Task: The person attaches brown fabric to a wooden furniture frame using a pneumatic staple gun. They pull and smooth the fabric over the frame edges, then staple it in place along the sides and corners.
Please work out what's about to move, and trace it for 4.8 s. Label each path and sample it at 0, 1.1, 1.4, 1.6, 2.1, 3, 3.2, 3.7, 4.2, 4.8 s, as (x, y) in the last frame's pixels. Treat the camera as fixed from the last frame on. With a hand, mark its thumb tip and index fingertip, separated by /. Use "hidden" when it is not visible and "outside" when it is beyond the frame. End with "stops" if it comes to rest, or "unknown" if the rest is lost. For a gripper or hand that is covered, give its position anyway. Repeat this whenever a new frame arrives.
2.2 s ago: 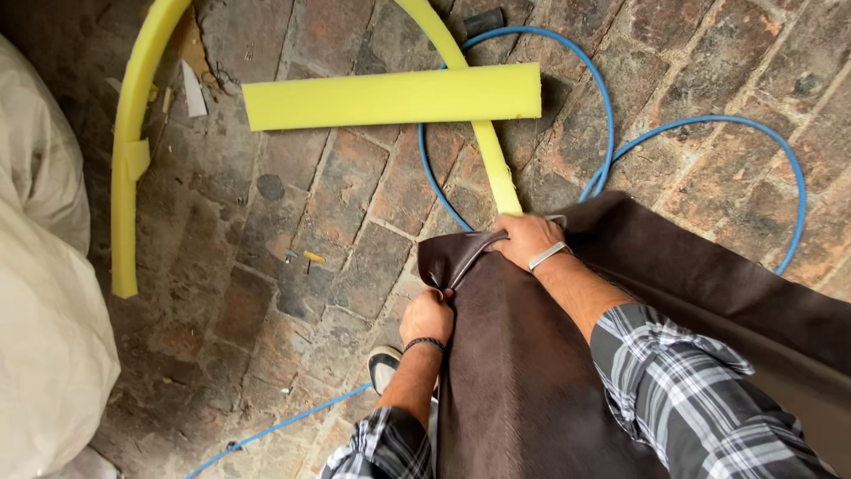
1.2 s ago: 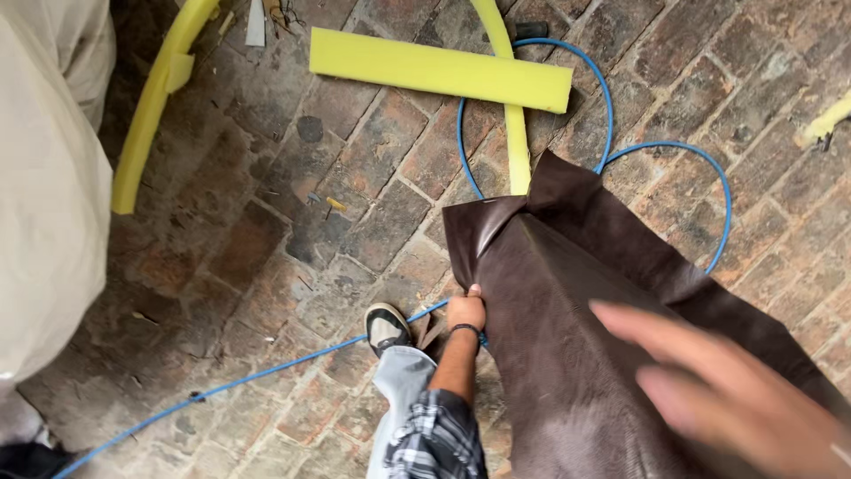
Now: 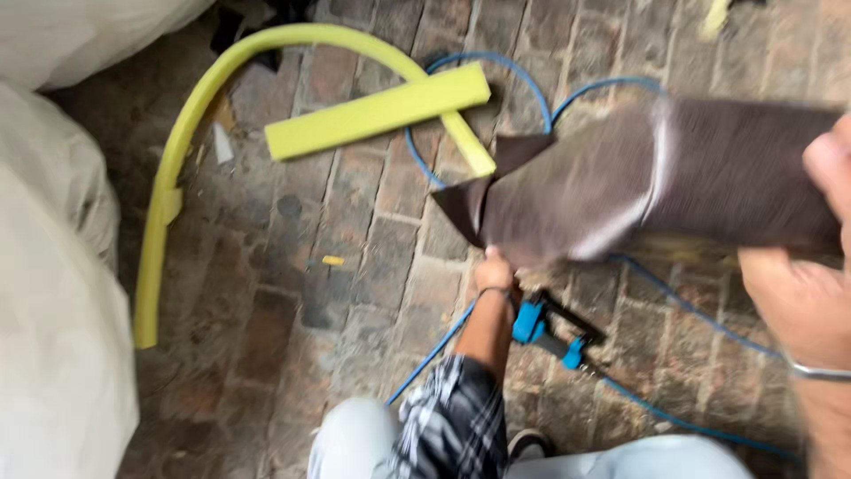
blue pneumatic staple gun: (552, 333) (552, 333) (544, 330) (542, 327) (526, 327) (554, 292) (549, 311) (533, 399) stops
brown leather-like fabric: (652, 180) (563, 131) (559, 120) (556, 107) (527, 65) (518, 53) (572, 26) outside outside outside
left hand: (492, 268)/(514, 282) (505, 250)/(494, 189) (505, 241)/(490, 191) (503, 241)/(493, 192) (497, 236)/(486, 191) (497, 239)/(485, 191) (498, 239)/(489, 196) (501, 247)/(487, 201) (525, 276)/(514, 272) (500, 225)/(525, 218)
right hand: (721, 303)/(806, 241) (523, 247)/(522, 246) (514, 341)/(547, 318) (530, 335)/(542, 313) (531, 302)/(519, 288) (537, 280)/(541, 280) (526, 311)/(559, 289) (549, 312)/(546, 242) (573, 289)/(573, 210) (581, 303)/(545, 311)

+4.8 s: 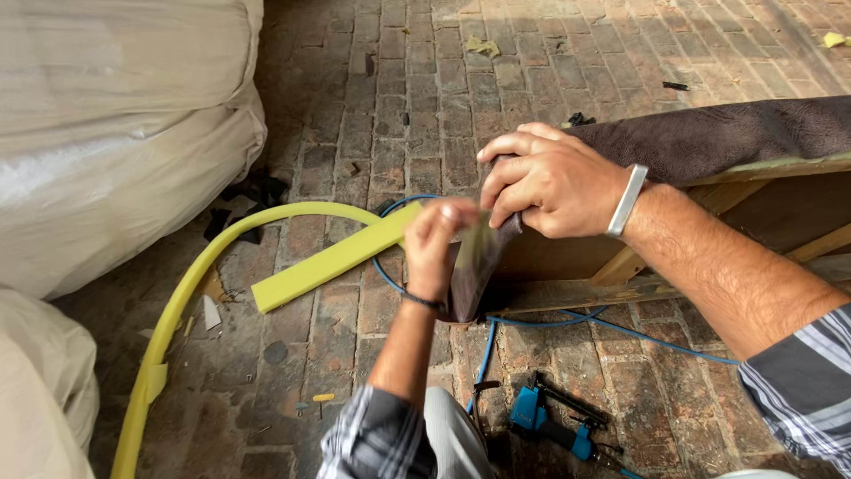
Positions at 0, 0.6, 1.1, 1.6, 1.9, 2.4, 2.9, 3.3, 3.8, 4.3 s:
blue pneumatic staple gun: (555, 416) (555, 416) (555, 416) (541, 402) (543, 413) (593, 319) (578, 271) (575, 291) (591, 293) (587, 300)
brown leather-like fabric: (652, 144) (662, 141) (660, 138) (540, 151) (541, 150) (655, 134) (646, 133) (635, 137) (625, 142) (575, 132)
left hand: (462, 201)/(475, 199) (487, 181)/(490, 128) (516, 198)/(490, 123) (502, 183)/(458, 125) (507, 184)/(460, 125) (533, 194)/(477, 122) (512, 196)/(474, 123) (512, 200)/(470, 129) (505, 201)/(472, 127) (485, 244)/(462, 184)
right hand: (524, 210)/(506, 221) (526, 160)/(515, 148) (520, 201)/(523, 203) (545, 428)/(550, 415) (551, 428)/(554, 415) (543, 338)/(548, 344) (530, 298)/(542, 287) (560, 295)/(517, 273) (567, 287)/(525, 267) (565, 295)/(525, 282)

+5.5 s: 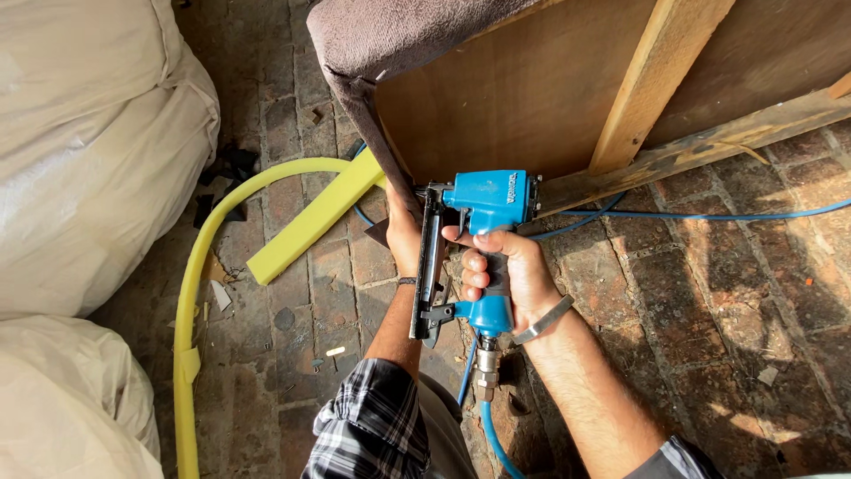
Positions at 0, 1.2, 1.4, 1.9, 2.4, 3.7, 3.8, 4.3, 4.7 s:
blue pneumatic staple gun: (479, 242) (498, 241) (517, 249) (698, 168) outside outside outside outside outside
brown leather-like fabric: (399, 29) (381, 4) outside outside outside outside outside outside outside
left hand: (422, 201)/(388, 168) (382, 195)/(393, 166) (287, 48)/(323, 24) outside outside outside outside outside outside
right hand: (480, 238)/(452, 235) (499, 236)/(478, 237) (517, 238)/(515, 248) (685, 161)/(674, 172) outside outside outside outside outside

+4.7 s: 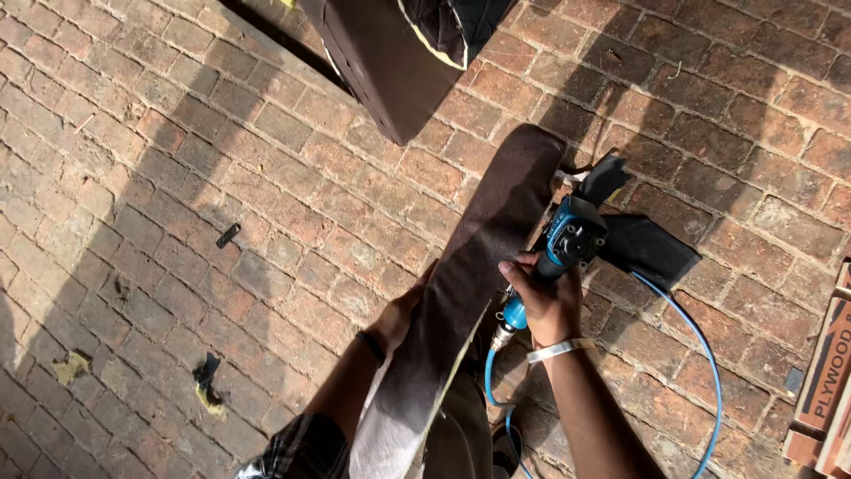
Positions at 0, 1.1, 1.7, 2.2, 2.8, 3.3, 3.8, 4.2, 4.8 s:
blue pneumatic staple gun: (558, 253) (583, 183) (599, 208) (576, 216) (592, 185) (627, 170) (600, 174) (604, 169) (600, 178)
brown leather-like fabric: (452, 293) (524, 172) (492, 176) (487, 245) (484, 222) (500, 233) (494, 226) (494, 238) (491, 232)
left hand: (423, 283)/(441, 271) (545, 190)/(525, 143) (523, 184)/(501, 122) (522, 223)/(507, 151) (516, 138)/(504, 102) (545, 179)/(546, 123) (542, 137)/(524, 94) (521, 190)/(538, 104) (558, 177)/(532, 103)
right hand: (507, 267)/(521, 261) (542, 200)/(547, 200) (591, 232)/(590, 213) (571, 236)/(570, 217) (585, 214)/(590, 205) (611, 194)/(616, 183) (590, 203)/(597, 194) (591, 196)/(592, 184) (591, 207)/(583, 185)

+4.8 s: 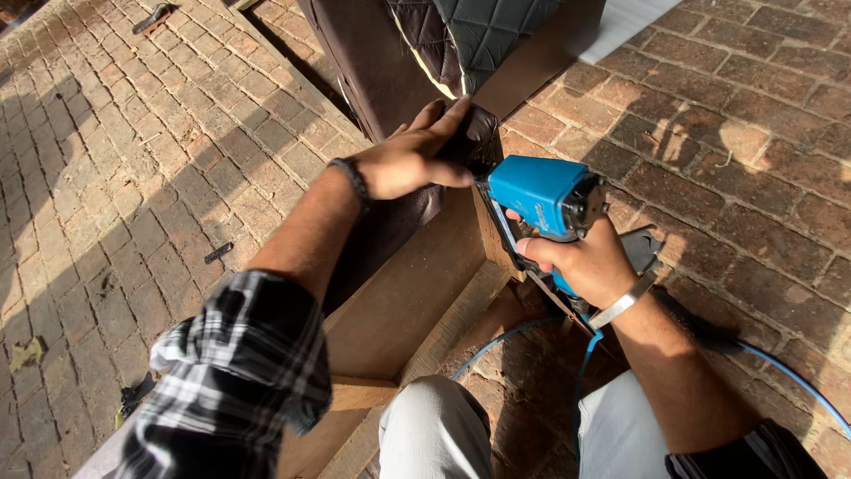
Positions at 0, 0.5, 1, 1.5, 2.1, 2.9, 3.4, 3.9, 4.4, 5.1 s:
blue pneumatic staple gun: (541, 213) (542, 235) (528, 242) (499, 278) (500, 273) (470, 358) (429, 419) (440, 429) (413, 458) (413, 458)
brown leather-like fabric: (386, 233) (371, 272) (376, 263) (348, 269) (324, 309) (344, 279) (279, 361) (248, 407) (238, 411) (214, 432)
left hand: (481, 186)/(473, 96) (455, 219)/(455, 139) (437, 239)/(460, 130) (345, 202)/(364, 209) (378, 226)/(378, 184) (329, 280)/(302, 312) (318, 272)/(311, 295) (339, 266)/(329, 289) (317, 293)/(312, 314) (292, 424)/(223, 365)
right hand: (523, 248)/(519, 218) (522, 268)/(514, 231) (516, 275)/(511, 245) (493, 303)/(504, 280) (488, 299)/(496, 287) (500, 362)/(485, 349) (446, 437)/(428, 428) (455, 436)/(434, 427) (356, 351)/(340, 337) (342, 349)/(317, 290)

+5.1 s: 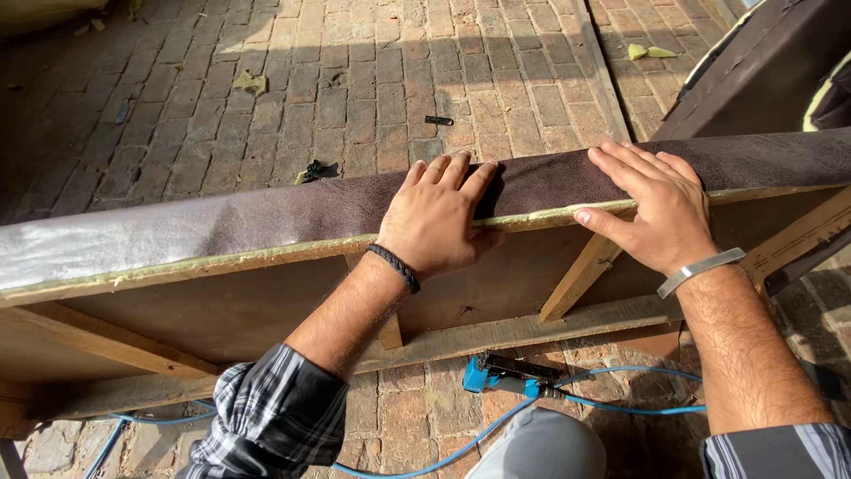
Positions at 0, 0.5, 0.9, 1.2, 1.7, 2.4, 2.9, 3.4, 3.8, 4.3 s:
blue pneumatic staple gun: (509, 374) (509, 374) (509, 374) (509, 374) (509, 374) (509, 374) (505, 367) (505, 368) (506, 341) (528, 299)
brown leather-like fabric: (425, 202) (419, 208) (421, 195) (423, 200) (431, 206) (466, 200) (457, 184) (459, 182) (458, 180) (453, 189)
left hand: (500, 242)/(486, 154) (469, 249)/(474, 200) (444, 210)/(436, 209) (442, 238)/(443, 217) (437, 267)/(445, 244) (479, 237)/(480, 153) (481, 219)/(486, 144) (481, 219)/(487, 138) (480, 223)/(486, 139) (461, 241)/(486, 145)
right hand: (574, 218)/(590, 156) (569, 234)/(587, 163) (522, 213)/(526, 165) (533, 202)/(512, 195) (516, 228)/(504, 225) (513, 239)/(502, 235) (493, 375)/(497, 370) (495, 378)/(496, 362) (510, 365)/(523, 336) (494, 324)/(497, 316)

